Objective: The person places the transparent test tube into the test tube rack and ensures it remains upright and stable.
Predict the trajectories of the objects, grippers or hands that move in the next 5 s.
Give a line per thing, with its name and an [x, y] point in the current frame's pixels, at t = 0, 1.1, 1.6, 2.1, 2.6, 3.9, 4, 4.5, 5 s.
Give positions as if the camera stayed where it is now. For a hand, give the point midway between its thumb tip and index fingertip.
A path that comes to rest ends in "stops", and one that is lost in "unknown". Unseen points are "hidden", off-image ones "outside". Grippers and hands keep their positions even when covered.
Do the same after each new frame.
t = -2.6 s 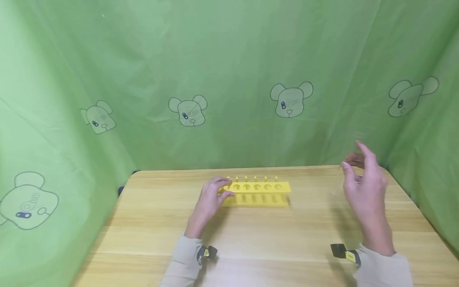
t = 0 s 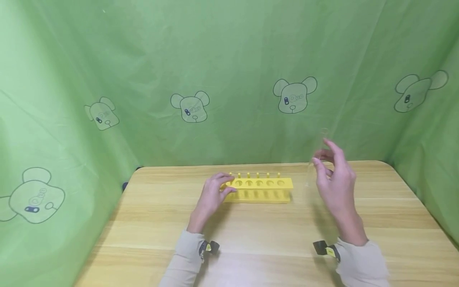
transparent test tube: [316, 159] [304, 160] [301, 159] [299, 160] [296, 160] [287, 160] [287, 160] [283, 159] [279, 159]
right hand: [329, 149] [318, 150] [314, 151] [311, 152] [309, 152] [300, 152] [299, 153] [295, 153] [291, 152]

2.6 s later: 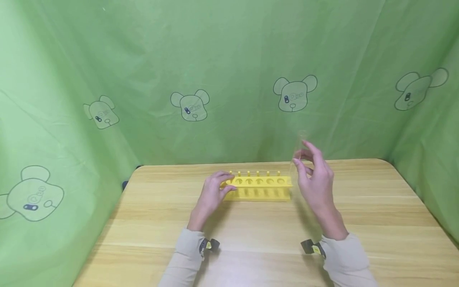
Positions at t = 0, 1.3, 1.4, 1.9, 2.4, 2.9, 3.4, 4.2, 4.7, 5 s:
transparent test tube: [296, 159] [288, 158] [287, 159] [283, 158] [280, 158] [277, 157] [274, 157] [270, 156] [265, 156] [263, 156]
right hand: [309, 151] [300, 151] [299, 151] [295, 151] [292, 151] [289, 151] [287, 151] [281, 150] [276, 151] [275, 151]

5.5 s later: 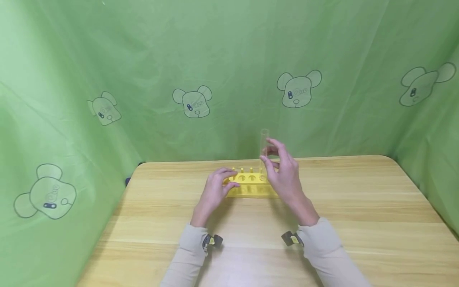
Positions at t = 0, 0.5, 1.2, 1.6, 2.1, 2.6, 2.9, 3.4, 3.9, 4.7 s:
transparent test tube: [263, 154] [260, 153] [255, 152] [252, 153] [252, 155] [251, 157] [251, 158] [250, 161] [250, 162] [249, 164]

